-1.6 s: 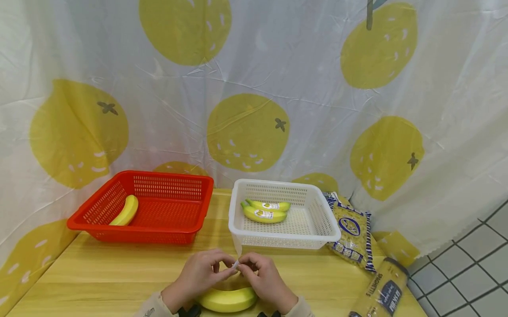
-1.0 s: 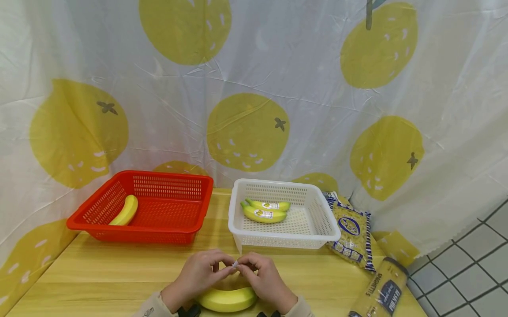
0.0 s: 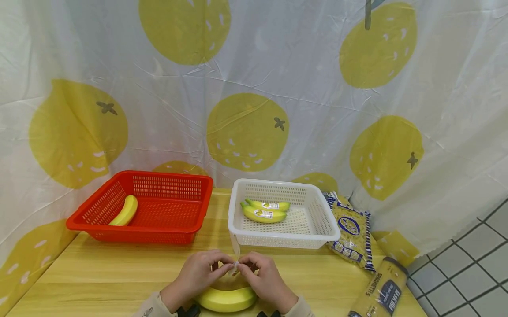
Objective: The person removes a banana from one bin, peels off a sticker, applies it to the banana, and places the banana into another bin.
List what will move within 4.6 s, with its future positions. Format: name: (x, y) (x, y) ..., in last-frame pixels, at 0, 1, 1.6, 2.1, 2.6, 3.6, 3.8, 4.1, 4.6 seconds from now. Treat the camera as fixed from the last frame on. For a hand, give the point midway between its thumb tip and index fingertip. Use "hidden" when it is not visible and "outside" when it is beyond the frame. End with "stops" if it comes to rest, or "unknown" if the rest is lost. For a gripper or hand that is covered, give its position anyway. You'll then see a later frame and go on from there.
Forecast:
white sticker backing strip: (236, 251) (232, 251) (231, 252) (232, 255) (235, 263) stops

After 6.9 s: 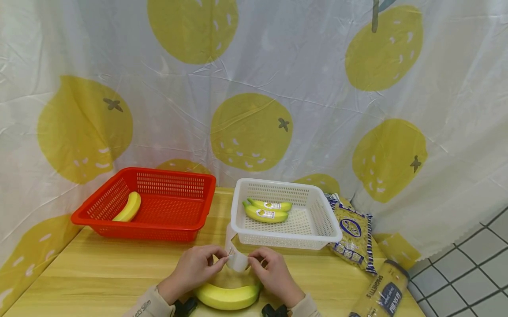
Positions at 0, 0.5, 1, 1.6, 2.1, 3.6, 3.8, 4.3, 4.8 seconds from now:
left hand: (221, 262) (220, 262) (219, 262) (218, 262) (217, 262) (213, 258) stops

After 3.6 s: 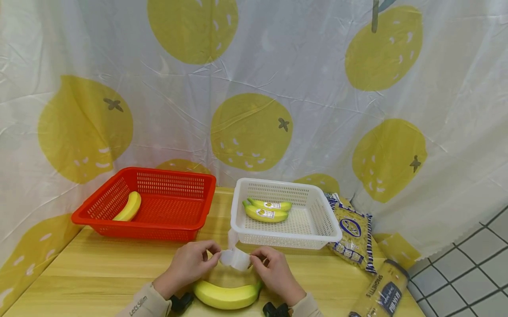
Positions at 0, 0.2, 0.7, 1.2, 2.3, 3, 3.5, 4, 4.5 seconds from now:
left hand: (213, 258) (213, 257) (212, 256) (212, 256) (209, 253) (208, 252) (206, 251) stops

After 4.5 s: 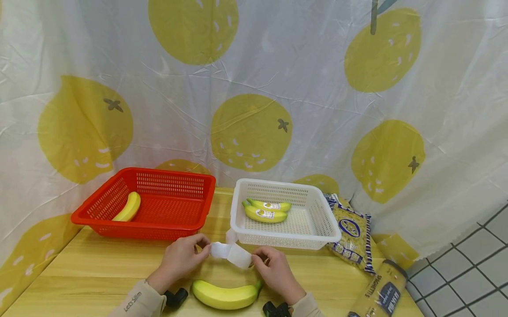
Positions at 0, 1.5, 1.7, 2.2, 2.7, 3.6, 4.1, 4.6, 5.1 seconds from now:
printed fruit sticker: (220, 250) (233, 249) (238, 258) (238, 263) (235, 268) (229, 291) (227, 300) (226, 300) (228, 292)
left hand: (203, 249) (215, 255) (220, 262) (223, 268) (221, 268) (215, 288) (213, 298) (213, 299) (215, 291)
right hand: (246, 258) (247, 254) (243, 256) (239, 261) (238, 267) (232, 288) (230, 298) (229, 299) (231, 291)

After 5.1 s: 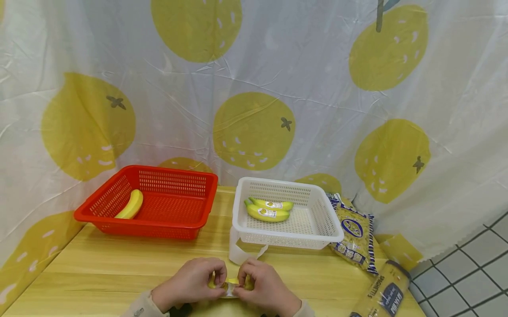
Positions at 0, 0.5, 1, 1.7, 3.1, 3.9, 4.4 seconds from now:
yellow banana with green stem: (229, 289) (229, 285) (229, 286) (229, 286) (230, 286) (231, 286) (239, 287)
printed fruit sticker: (229, 291) (230, 283) (231, 285) (231, 286) (231, 285) (231, 285) (244, 287)
left hand: (217, 290) (221, 285) (220, 280) (221, 288) (224, 287) (219, 288) (217, 252)
right hand: (232, 290) (230, 288) (232, 282) (229, 288) (228, 288) (233, 288) (250, 291)

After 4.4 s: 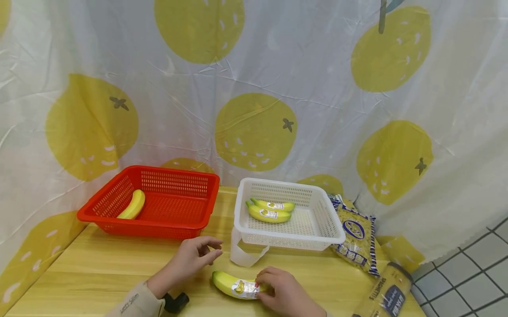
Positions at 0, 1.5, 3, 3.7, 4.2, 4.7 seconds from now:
yellow banana with green stem: (240, 288) (281, 237) (267, 226) stops
printed fruit sticker: (245, 288) (287, 238) hidden (274, 227) stops
left hand: (218, 252) (232, 225) (232, 226) (232, 227) (220, 213) (163, 177)
right hand: (251, 292) (287, 245) (267, 232) (264, 222) (233, 210) (200, 224)

